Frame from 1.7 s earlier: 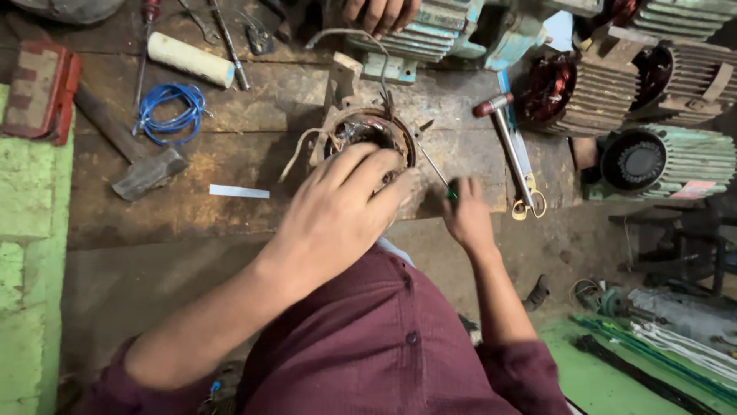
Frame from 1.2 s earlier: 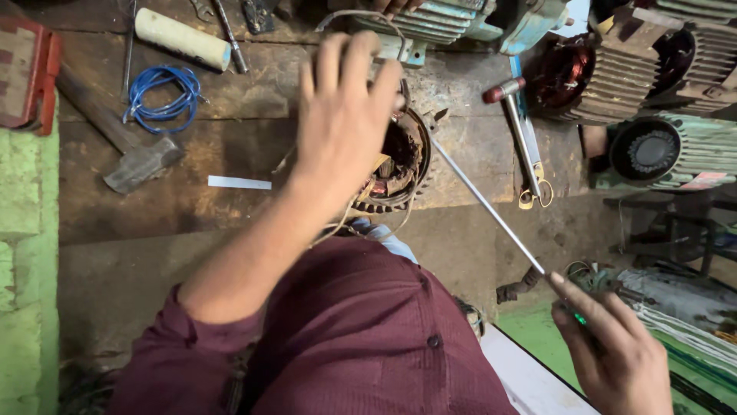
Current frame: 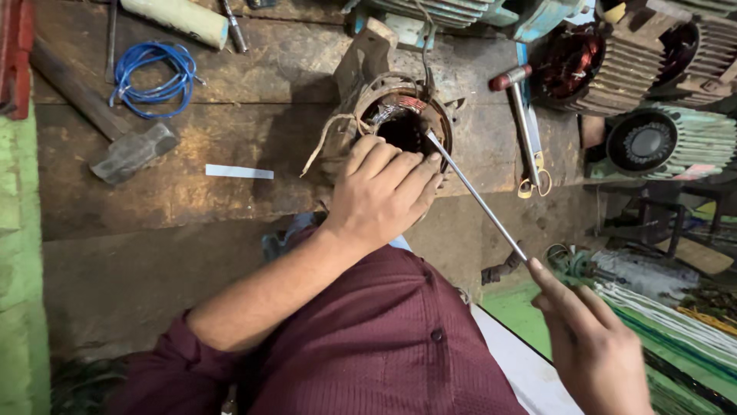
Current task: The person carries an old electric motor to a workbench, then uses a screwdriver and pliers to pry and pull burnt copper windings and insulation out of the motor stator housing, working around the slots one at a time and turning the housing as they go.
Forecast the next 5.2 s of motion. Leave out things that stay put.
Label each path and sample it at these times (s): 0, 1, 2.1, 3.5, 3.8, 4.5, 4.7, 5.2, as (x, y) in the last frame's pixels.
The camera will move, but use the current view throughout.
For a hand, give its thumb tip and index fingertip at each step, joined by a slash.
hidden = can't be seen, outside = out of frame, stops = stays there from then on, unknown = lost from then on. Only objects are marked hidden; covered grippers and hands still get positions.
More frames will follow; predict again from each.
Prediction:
long green-handled screwdriver: (507, 236) (513, 222) (492, 231) (516, 249) (628, 246) (578, 228) (587, 200) (602, 154)
left hand: (435, 180)/(436, 157) (426, 174)/(432, 126) (431, 177)/(423, 149) (428, 168)/(421, 157) (426, 167)/(420, 159) (428, 164)/(422, 151) (429, 166)/(423, 152) (429, 160)/(437, 119)
right hand: (540, 302)/(533, 259) (524, 293)/(529, 264) (507, 294)/(506, 260) (498, 280)/(502, 237) (597, 234)/(586, 191) (568, 231)/(551, 183) (610, 93)/(643, 84) (590, 160)/(581, 131)

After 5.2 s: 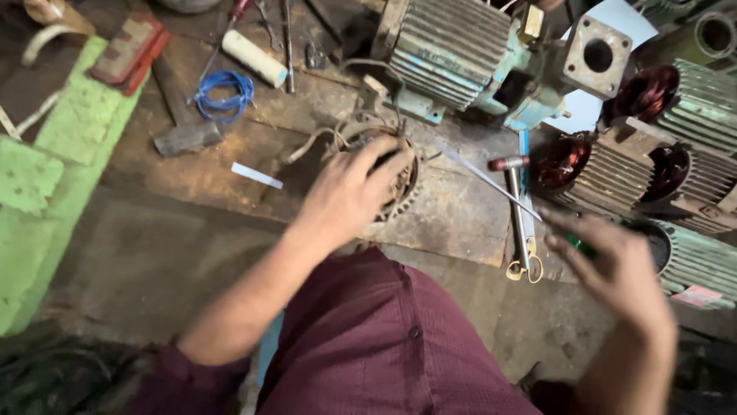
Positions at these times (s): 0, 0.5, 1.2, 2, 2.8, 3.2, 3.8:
long green-handled screwdriver: (515, 201) (474, 223) (461, 195) (458, 191) (434, 191) stops
finned stator housing with burnt windings: (374, 165) (364, 167) (376, 168) (368, 157) (361, 160) (358, 167) (358, 167)
left hand: (394, 192)/(405, 159) (363, 166)/(362, 163) (374, 209)/(370, 189) (407, 171)/(377, 184) (360, 201)/(379, 178) (302, 188)/(312, 178) (221, 152)/(212, 124)
right hand: (551, 237)/(544, 209) (478, 255)/(483, 241) (472, 231)/(466, 204) (471, 226)/(466, 198) (436, 221)/(444, 208) (426, 251)/(440, 231) (419, 272)/(433, 256)

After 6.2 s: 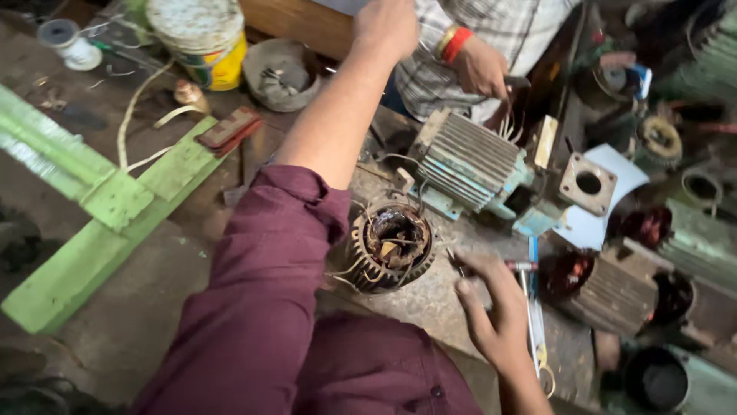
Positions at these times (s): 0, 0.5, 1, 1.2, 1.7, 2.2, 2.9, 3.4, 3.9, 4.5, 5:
right hand: (456, 280)/(461, 254) (299, 236)/(290, 178) (328, 323)/(344, 279) (453, 359)/(460, 341) (460, 371)/(460, 357) (467, 357)/(466, 344) (457, 351)/(458, 340) (435, 352)/(440, 342) (412, 357)/(415, 345) (428, 363)/(434, 351) (426, 343)/(438, 330)

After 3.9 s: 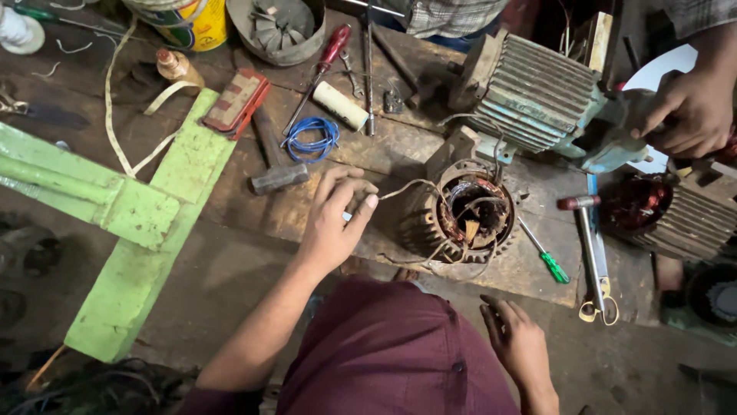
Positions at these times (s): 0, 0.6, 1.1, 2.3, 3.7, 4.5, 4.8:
dark-handled pliers: hidden hidden hidden (528, 247) (484, 246) (534, 234) (513, 209)
left hand: (372, 201)/(370, 188) (308, 69)/(279, 45) (377, 53)/(352, 59) (501, 217)/(493, 209) (448, 222)/(439, 211) (454, 183)/(452, 185) (451, 198)/(445, 201)
right hand: (485, 312)/(485, 299) (509, 320)/(511, 306) (523, 314)/(532, 299) (536, 278)/(539, 262) (516, 278)/(516, 256) (543, 265)/(555, 253) (537, 240)/(532, 226)

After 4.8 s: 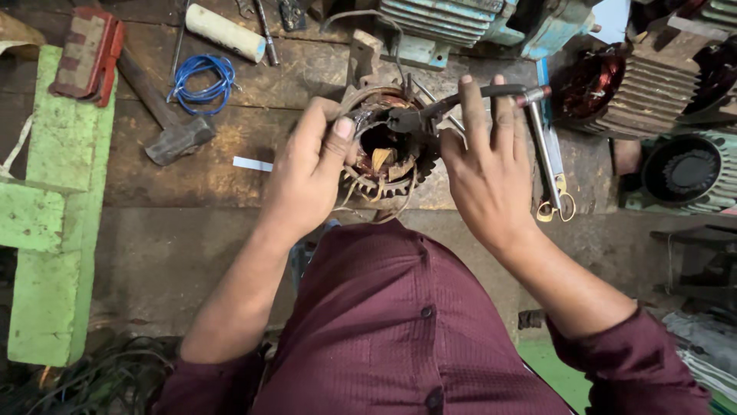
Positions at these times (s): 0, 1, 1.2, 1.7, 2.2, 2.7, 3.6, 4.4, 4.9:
dark-handled pliers: (435, 118) (414, 149) (401, 178) (440, 207) (541, 294) (564, 296) (480, 188) (448, 153) (462, 162)
short dark curved wire piece: hidden (364, 112) (373, 114) (362, 96) (574, 196) (585, 170) (585, 170) hidden hidden
left hand: (344, 122)/(345, 126) (359, 118)/(353, 110) (363, 119)/(358, 110) (367, 100)/(376, 93) (602, 198)/(593, 198) (606, 197)/(611, 178) (393, 204)/(387, 196) (425, 239)/(437, 213) (398, 240)/(401, 222)
right hand: (466, 148)/(459, 133) (439, 182)/(436, 171) (435, 197)/(435, 177) (450, 236)/(468, 220) (535, 302)/(543, 309) (559, 301)/(566, 309) (480, 208)/(485, 216) (494, 166)/(495, 141) (480, 175)/(509, 132)

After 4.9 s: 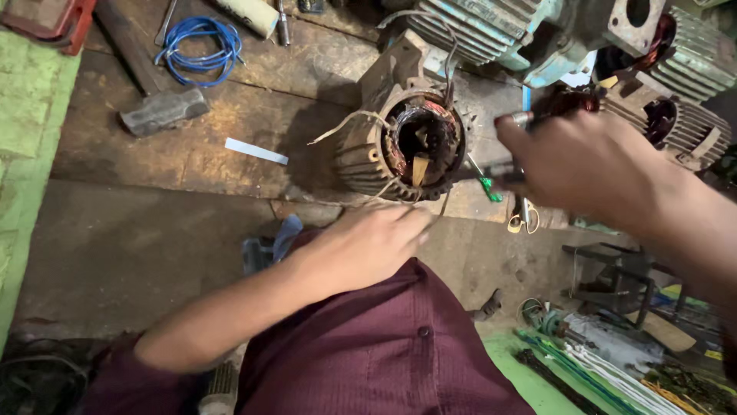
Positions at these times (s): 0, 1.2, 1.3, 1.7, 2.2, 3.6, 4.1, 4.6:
dark-handled pliers: (486, 173) (434, 147) (433, 139) (430, 148) (461, 164) (480, 126) (485, 158) (482, 121)
beige sleeved lead wires: (349, 118) (349, 118) (349, 118) (349, 118) (341, 102) (314, 53) (387, 79) (449, 102)
left hand: (424, 243)/(426, 225) (392, 165)/(382, 171) (392, 167)/(378, 171) (380, 169)/(369, 168) (343, 106)/(335, 95) (351, 72)/(321, 28) (415, 32)/(430, 24) (460, 87)/(443, 84)
right hand: (503, 187)/(533, 151) (482, 157)/(443, 138) (470, 157)/(441, 142) (466, 145)/(428, 129) (474, 183)/(485, 170) (500, 147)/(515, 134) (482, 182)/(500, 172) (476, 174)/(477, 143)

